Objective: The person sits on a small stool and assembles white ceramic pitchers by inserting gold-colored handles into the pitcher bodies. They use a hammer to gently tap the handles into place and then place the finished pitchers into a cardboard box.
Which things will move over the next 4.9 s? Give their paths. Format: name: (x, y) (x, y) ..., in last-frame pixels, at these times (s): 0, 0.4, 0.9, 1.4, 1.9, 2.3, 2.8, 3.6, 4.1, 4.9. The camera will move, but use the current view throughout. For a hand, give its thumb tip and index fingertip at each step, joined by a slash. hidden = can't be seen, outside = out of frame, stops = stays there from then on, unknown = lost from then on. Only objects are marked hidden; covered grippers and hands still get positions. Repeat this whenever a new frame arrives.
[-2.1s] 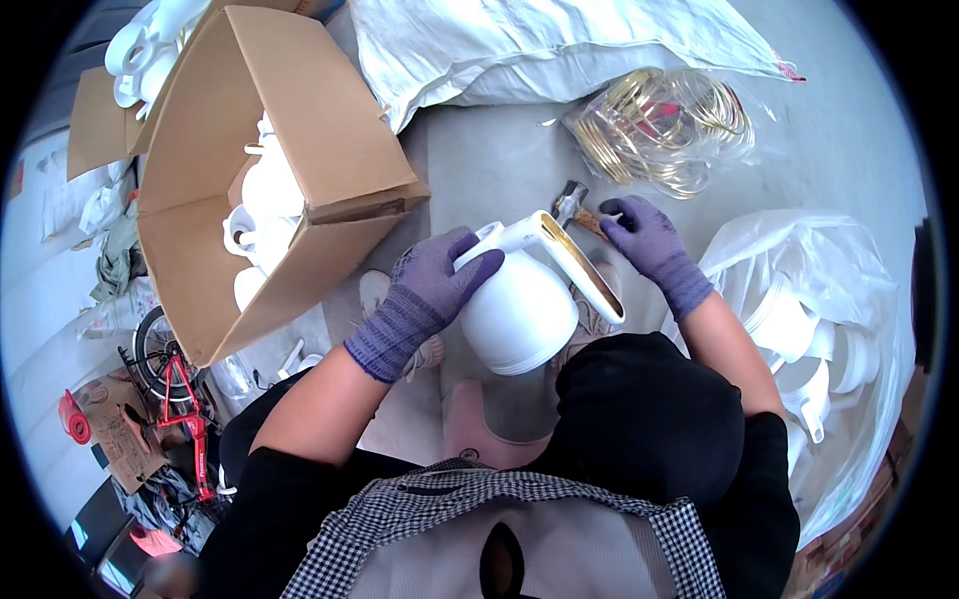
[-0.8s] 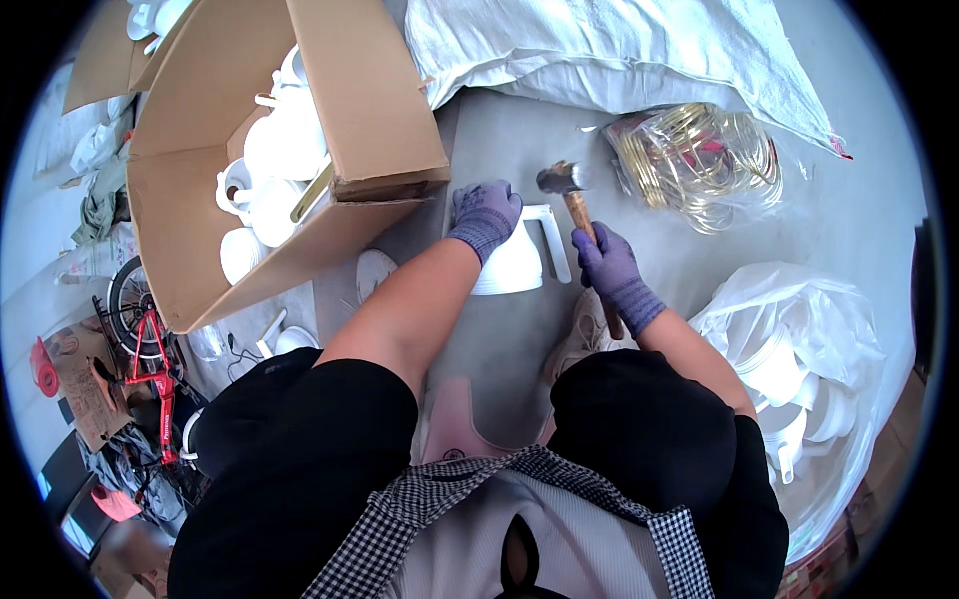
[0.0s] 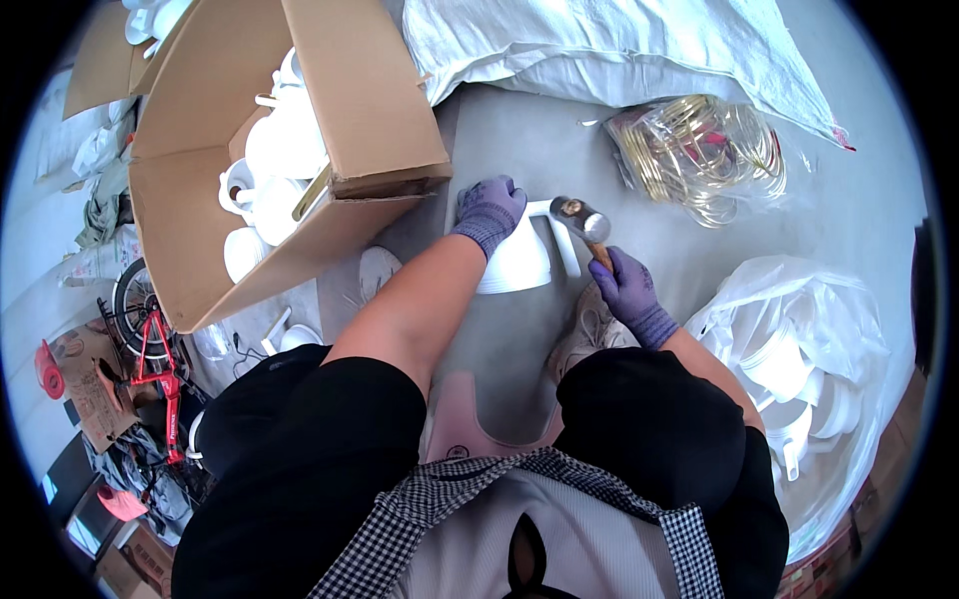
white pitcher: (517, 258) (519, 259) (523, 259) (518, 261) (513, 267) (520, 263) (509, 265) (454, 427) (418, 520) (430, 505)
hammer with wooden handle: (598, 252) (600, 245) (590, 242) (589, 248) (587, 251) (598, 249) (619, 232) (598, 222) stops
left hand: (518, 190)/(507, 192) (521, 191)/(512, 194) (531, 195)/(520, 196) (530, 195)/(519, 194) (528, 200)/(518, 200) (526, 195)/(516, 197) (519, 196)/(502, 205) (447, 418)/(433, 307) (421, 516)/(427, 473) (440, 490)/(430, 426)
right hand: (590, 264)/(602, 265) (591, 259)/(602, 262) (591, 260)/(606, 261) (589, 265)/(601, 267) (590, 271)/(602, 273) (589, 261)/(599, 263) (619, 255)/(631, 255) (503, 414)/(498, 332) (461, 535)/(454, 504) (453, 524)/(426, 502)

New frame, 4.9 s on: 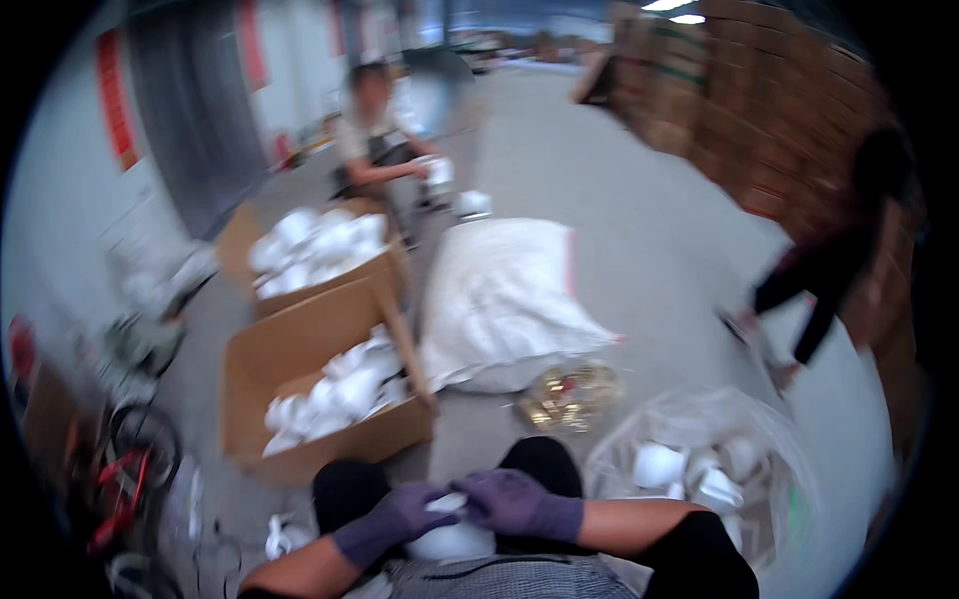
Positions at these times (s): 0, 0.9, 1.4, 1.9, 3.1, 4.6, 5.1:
white pitcher: (450, 533) (488, 541) (494, 551) (480, 554) (478, 541) (601, 404) (688, 454)
gold handle strip: hidden (522, 497) (534, 507) (518, 510) (576, 487) hidden hidden
left hand: (455, 523)/(445, 497) (470, 563)/(469, 491) (486, 544)/(472, 508) (472, 544)/(461, 509) (462, 542)/(455, 500) (541, 418)/(553, 354) (430, 487)/(434, 444)
right hand: (469, 507)/(455, 487) (531, 534)/(538, 527) (520, 530)/(532, 517) (505, 529)/(518, 515) (575, 447)/(560, 439) (639, 419)/(653, 385) (690, 479)/(702, 446)

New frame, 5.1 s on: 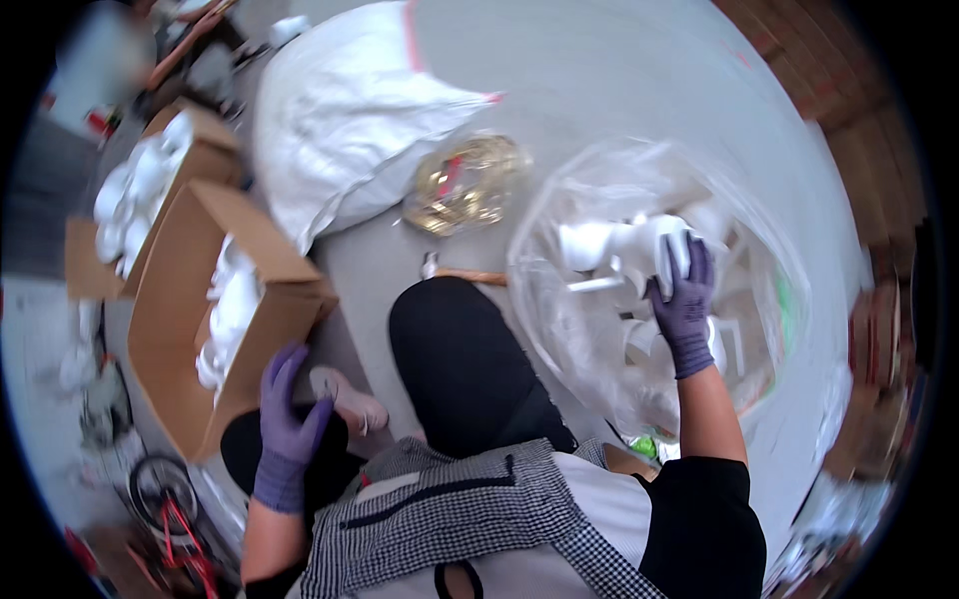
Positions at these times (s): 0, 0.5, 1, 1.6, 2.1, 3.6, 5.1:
hammer with wooden handle: (465, 274) (465, 274) (465, 274) (468, 277) (470, 277) (443, 241) (458, 269)
white pitcher: (292, 483) (292, 483) (311, 473) (269, 480) (329, 329) (392, 294) (458, 390)
white L-shaped pitcher handle: (268, 465) (268, 465) (289, 455) (269, 462) (374, 287) (423, 274) (328, 475)
left hand: (323, 405)/(300, 352) (243, 481)/(227, 481) (315, 481)/(303, 488) (257, 497)/(257, 501) (322, 306)/(308, 303) (424, 303)/(402, 278) (439, 431)/(399, 376)
right hand: (662, 281)/(671, 239) (662, 248)/(678, 240) (589, 286)/(591, 282) (505, 301)/(502, 278) (500, 292)/(500, 278) (450, 266)/(462, 274) (343, 499)/(318, 465)

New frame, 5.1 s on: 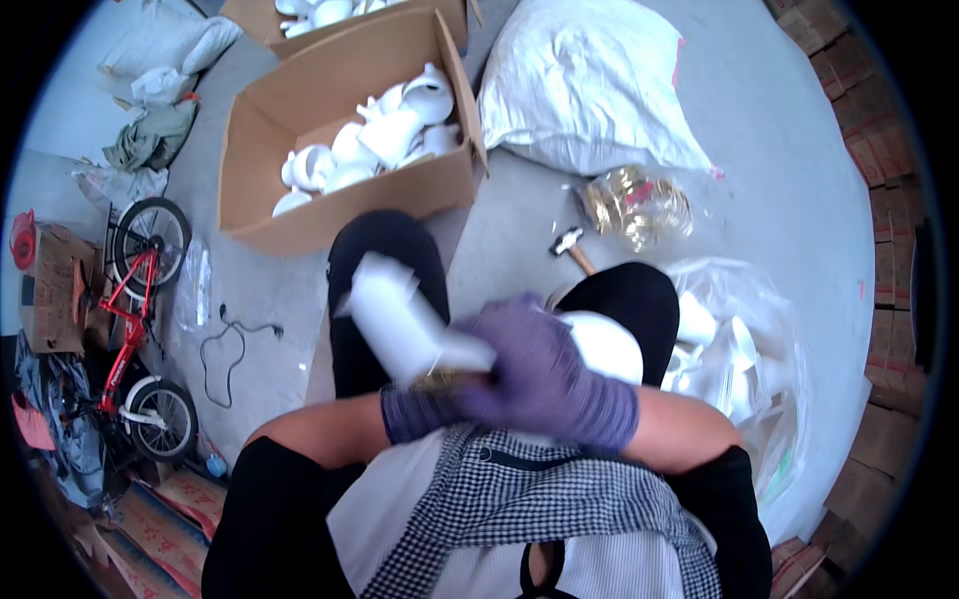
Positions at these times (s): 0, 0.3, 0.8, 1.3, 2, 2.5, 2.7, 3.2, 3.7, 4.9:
hammer with wooden handle: (580, 259) (580, 259) (580, 259) (580, 259) (580, 259) (580, 259) (580, 259) (580, 259) (580, 259) (569, 233)
white pitcher: (592, 347) (529, 346) (490, 295) (524, 208) stops
white L-shaped pitcher handle: (427, 347) (573, 282) (665, 224) (577, 234) (582, 233) (581, 254) (578, 253) (580, 250) (570, 264) (537, 218)
gold handle strip: (447, 380) (596, 284) hidden hidden (591, 260) hidden hidden hidden (576, 279) hidden
left hand: (552, 371)/(542, 303) (518, 348)/(485, 255) (509, 292)/(496, 225) (517, 263)/(521, 235) (557, 259)/(558, 254) (556, 275)/(548, 277) (560, 271)/(549, 271) (560, 270)/(553, 273) (551, 277)/(544, 267) (494, 231)/(488, 205)
right hand: (454, 383)/(457, 332) (545, 338)/(547, 310) (641, 267)/(637, 233) (585, 264)/(576, 264) (581, 234)/(576, 232) (568, 248)/(568, 254) (569, 244)/(570, 252) (566, 246)/(568, 255) (569, 258)/(569, 271) (564, 243)/(564, 252)

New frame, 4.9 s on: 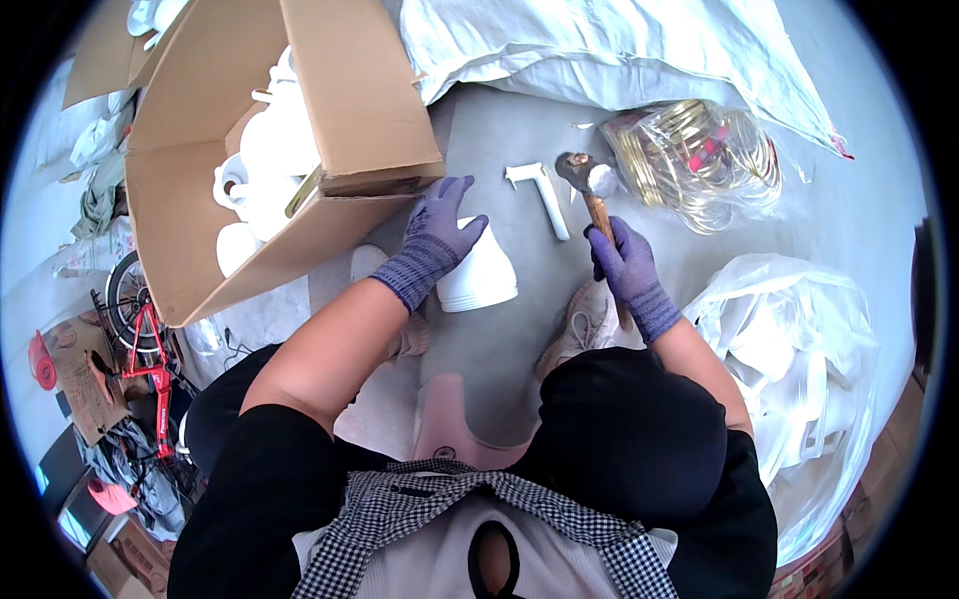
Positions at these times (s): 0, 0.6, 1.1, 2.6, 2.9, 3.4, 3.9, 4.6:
hammer with wooden handle: (599, 217) (598, 240) (634, 256) (619, 249) (675, 273) (675, 273) (675, 273) (621, 249)
white L-shaped pitcher handle: (547, 192) (547, 192) (564, 176) (556, 161) (606, 195) (590, 205) (603, 240) (562, 181)
gold handle strip: hidden hidden hidden (560, 158) (601, 197) (579, 211) (592, 219) hidden
left hand: (481, 220)/(469, 178) (528, 198)/(522, 154) (531, 185)/(527, 153) (530, 203)/(525, 181) (545, 257)/(545, 220) (579, 283)/(562, 247) (587, 303)/(574, 270) (540, 173)/(544, 192)
right hand: (592, 234)/(593, 242) (590, 255)/(602, 260) (627, 272)/(627, 284) (623, 269)/(638, 265) (591, 233)/(582, 235) (610, 220)/(600, 225) (593, 215)/(591, 229) (650, 278)/(654, 253)

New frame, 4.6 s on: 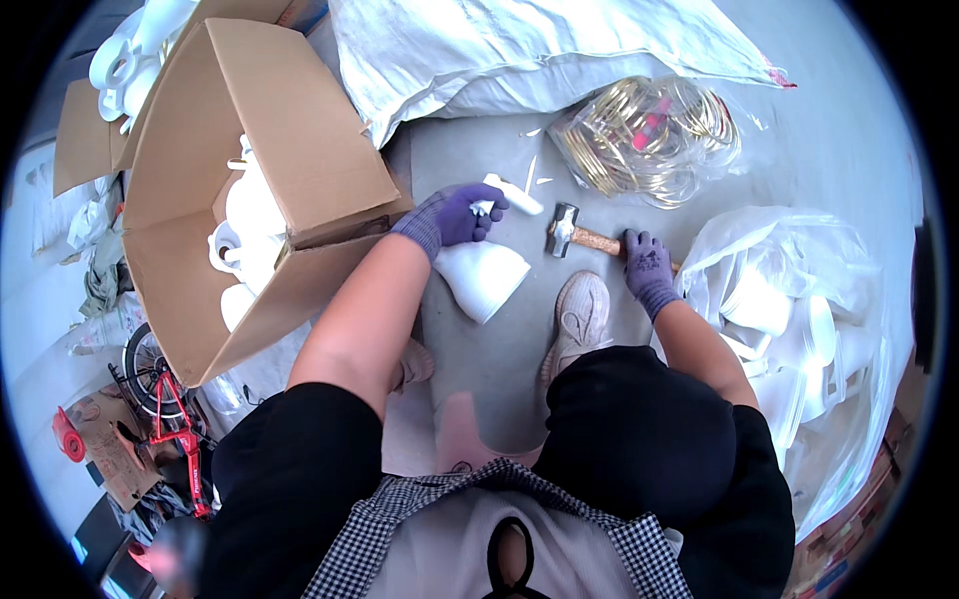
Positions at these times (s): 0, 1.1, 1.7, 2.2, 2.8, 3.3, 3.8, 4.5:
hammer with wooden handle: (598, 241) (562, 243) (605, 274) stops
white L-shaped pitcher handle: (509, 192) (485, 188) (476, 196) stops
gold handle strip: hidden (556, 202) (563, 202) (567, 250) (619, 261) (626, 256) (682, 191) hidden
left hand: (495, 188)/(504, 205) (480, 198)/(474, 185) (538, 211)/(536, 193) (537, 237)/(541, 254) (532, 232)/(562, 253) (550, 237)/(570, 247) (582, 229)/(585, 225) (462, 262)/(446, 191)
right hand: (632, 263)/(630, 237) (563, 264)/(579, 257) (626, 296)/(637, 283) (585, 269)/(577, 244) (630, 281)/(619, 245) (622, 274)/(640, 250) (727, 178)/(715, 170) (630, 201)/(628, 171)

